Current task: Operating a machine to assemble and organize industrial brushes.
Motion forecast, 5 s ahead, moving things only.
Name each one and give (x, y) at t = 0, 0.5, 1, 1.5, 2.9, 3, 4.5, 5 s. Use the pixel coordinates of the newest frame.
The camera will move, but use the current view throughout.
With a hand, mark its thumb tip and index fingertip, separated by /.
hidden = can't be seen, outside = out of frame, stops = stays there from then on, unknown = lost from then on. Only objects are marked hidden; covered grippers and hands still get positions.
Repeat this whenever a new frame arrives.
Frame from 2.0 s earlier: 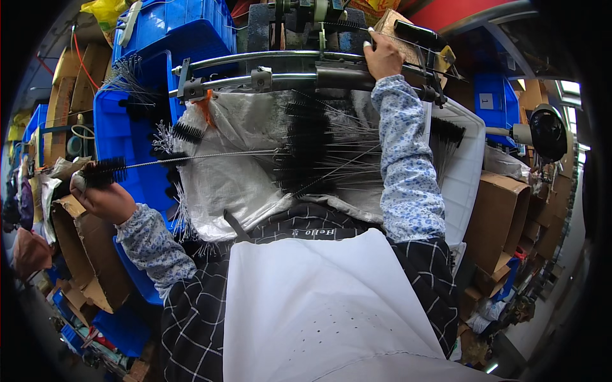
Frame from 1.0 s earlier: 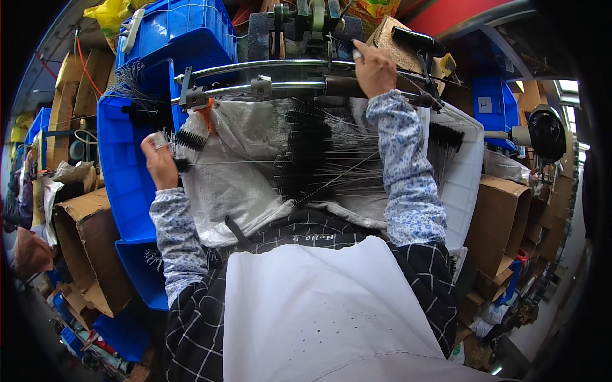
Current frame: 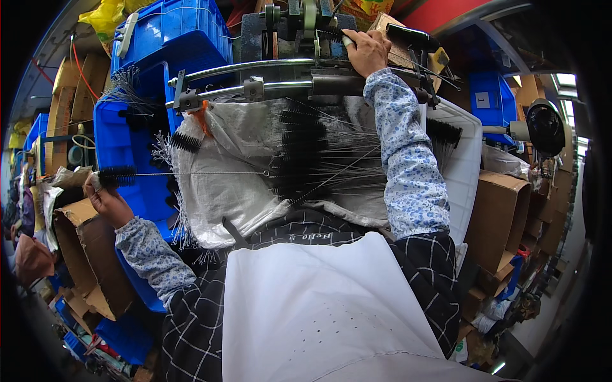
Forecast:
black bristle wire brush: (368, 49) (375, 51) (379, 48) (377, 45) (360, 37) (363, 37) hidden hidden
black bristle wire brush: (167, 174) (252, 142) (308, 130) (309, 130) (176, 166) (179, 164) (370, 53) (390, 56)
left hand: (93, 180)/(96, 174) (227, 72)/(240, 63) (333, 70)/(330, 67) (336, 69)/(328, 67) (87, 158)/(95, 146) (87, 156)/(93, 146) (171, 133)/(173, 133) (180, 125)/(178, 126)
right hand: (348, 42)/(344, 32) (357, 44)/(352, 34) (360, 45)/(358, 35) (358, 41)/(347, 28) (349, 48)/(352, 35) (355, 48)/(358, 35) (349, 46)/(342, 35) (361, 51)/(372, 35)

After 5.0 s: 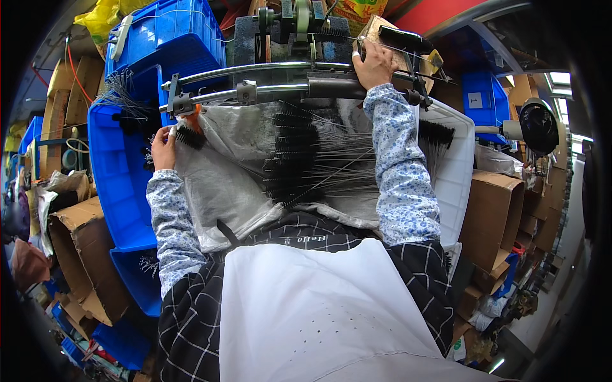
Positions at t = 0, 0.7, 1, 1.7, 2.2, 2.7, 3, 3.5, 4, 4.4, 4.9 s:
black bristle wire brush: (384, 59) (324, 36) (341, 39) (357, 81) hidden hidden hidden hidden hidden hidden hidden
black bristle wire brush: (202, 144) (116, 195) (136, 174) (301, 111) (372, 61) (369, 57) (371, 51) (374, 57) (331, 37) (357, 41) hidden
bundle of trimmed black brushes: (314, 155) (314, 155) (314, 155) (314, 155) (326, 156) (332, 169) (334, 170) (334, 170) (330, 169) (333, 171) (349, 175)
left hand: (175, 127)/(173, 128) (63, 220)/(59, 228) (68, 195)/(63, 191) (242, 72)/(246, 71) (340, 139)/(332, 116) (337, 182)/(329, 159) (336, 183)/(330, 160) (336, 184)/(329, 161) (335, 185)/(328, 162) (334, 180)/(326, 157) (314, 201)/(318, 178)
right hand: (356, 54)/(367, 38) (319, 49)/(323, 36) (337, 52)/(341, 37) (381, 84)/(377, 78) (353, 54)/(352, 44) (346, 49)/(345, 40) (353, 44)/(339, 33) (353, 53)/(359, 39) (324, 49)/(327, 38) (345, 52)/(349, 39) (391, 58)/(392, 54)

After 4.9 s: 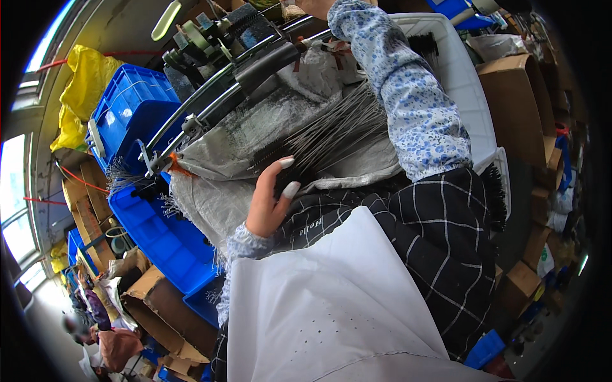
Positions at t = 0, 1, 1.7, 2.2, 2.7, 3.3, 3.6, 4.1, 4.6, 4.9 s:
bundle of trimmed black brushes: (316, 141) (354, 140) (357, 147) (459, 162) (484, 128) (466, 135) (466, 139) (448, 133) (448, 129) (460, 132)
left hand: (295, 184)/(286, 161) (345, 156)/(338, 116) (338, 156)/(339, 129) (414, 168)/(435, 130) (453, 110)/(463, 93) (479, 130)/(485, 126) (465, 139)/(465, 134) (461, 118)/(464, 110) (407, 95)/(411, 88) (389, 118)/(385, 114)
right hand: (294, 8)/(293, 3) (358, 136)/(346, 135) (350, 150)/(345, 138) (428, 148)/(435, 135) (458, 114)/(471, 107) (424, 129)/(438, 121) (426, 131)/(435, 125) (419, 123)/(427, 119) (428, 130)/(437, 125) (441, 140)/(450, 137)

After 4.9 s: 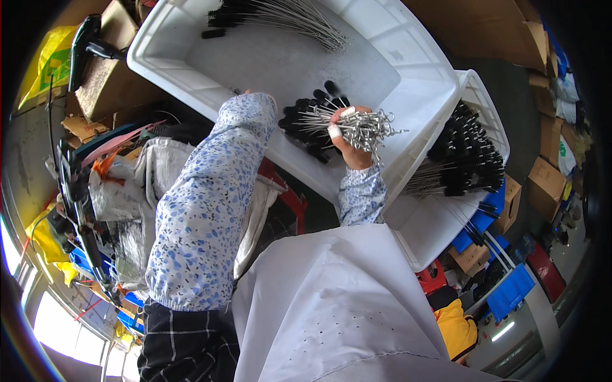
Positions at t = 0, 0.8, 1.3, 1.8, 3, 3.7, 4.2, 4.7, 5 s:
bundle of trimmed black brushes: (339, 124) (323, 131) (321, 141) (309, 79) (227, 53) (224, 52) stops
small bunch of black brushes: (277, 13) (277, 13) (277, 13) (277, 13) (277, 13) (266, 1) outside stops
large white plastic bin: (296, 72) (296, 72) (296, 72) (296, 73) (290, 65) (280, 55) (281, 59) (277, 54) (273, 54)
left hand: (269, 108)/(266, 102) (291, 147)/(301, 119) (299, 144)/(314, 121) (238, 105)/(202, 100) (226, 101)/(207, 103) (227, 103)/(209, 105) stops
right hand: (332, 128)/(345, 115) (308, 140)/(322, 119) (302, 135)/(317, 108) (372, 67)/(373, 66) (265, 62)/(248, 80) (281, 33)/(318, 19) (252, 49)/(257, 42) (265, 30)/(266, 26) (246, 35)/(251, 37)

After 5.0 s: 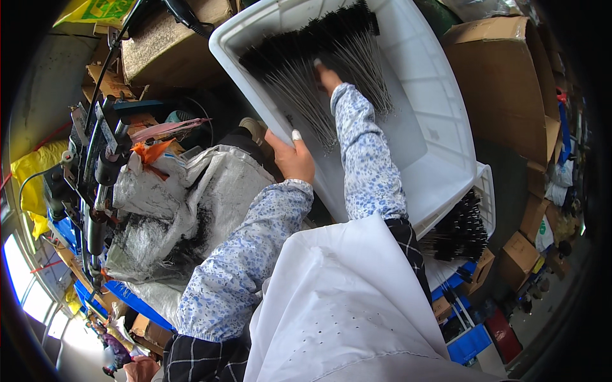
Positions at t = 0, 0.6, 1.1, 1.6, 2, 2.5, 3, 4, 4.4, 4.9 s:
large white plastic bin: (354, 110) (348, 104) (351, 104) (351, 103) (355, 105) (273, 183) stops
bundle of fluffy black brushes: hidden hidden hidden hidden hidden hidden (136, 322) (143, 284) (132, 347) (140, 311)
left hand: (289, 137)/(270, 129) (294, 137)/(272, 129) (297, 136)/(276, 127) (297, 136)/(276, 127) (302, 131)/(280, 123) (236, 295)/(219, 274) (183, 326)/(172, 317) (138, 276)/(139, 275) (145, 337)/(139, 334) (165, 295)/(146, 297)
right hand: (310, 65)/(311, 67) (313, 54)/(320, 43) (336, 73)/(337, 74) (332, 64)/(332, 63) (336, 66)/(347, 60) (365, 117)/(363, 107) (150, 300)/(141, 292) (186, 312)/(180, 313) (148, 331)/(135, 317) (162, 313)/(135, 296)

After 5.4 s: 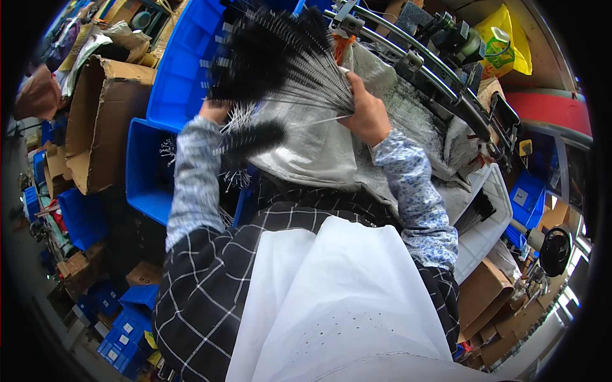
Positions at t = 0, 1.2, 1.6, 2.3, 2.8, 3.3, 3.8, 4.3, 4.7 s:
bundle of fluffy black brushes: (296, 76) (299, 106) (306, 85) (311, 99) (306, 112) stops
bundle of fluffy black brushes: hidden (170, 110) (182, 95) (293, 147) (309, 139) stops
black bristle wire brush: hidden hidden hidden hidden (407, 69) (498, 130) (487, 110) (490, 111) (490, 104)
black bristle wire brush: hidden hidden hidden hidden hidden (329, 75) (340, 55) (353, 61) (384, 78)
left hand: (243, 99)/(241, 84) (180, 131)/(181, 124) (247, 158)/(250, 140) (349, 165)/(354, 157) (283, 62)/(287, 50) (313, 41)/(307, 40) outside outside (348, 9)/outside
right hand: (337, 118)/(347, 75) (342, 146)/(346, 107) (292, 152)/(293, 67) (336, 157)/(344, 110) (399, 92)/(404, 73) (497, 121)/(501, 111) (480, 91)/(481, 81) (480, 91)/(480, 80) (481, 89)/(480, 73)

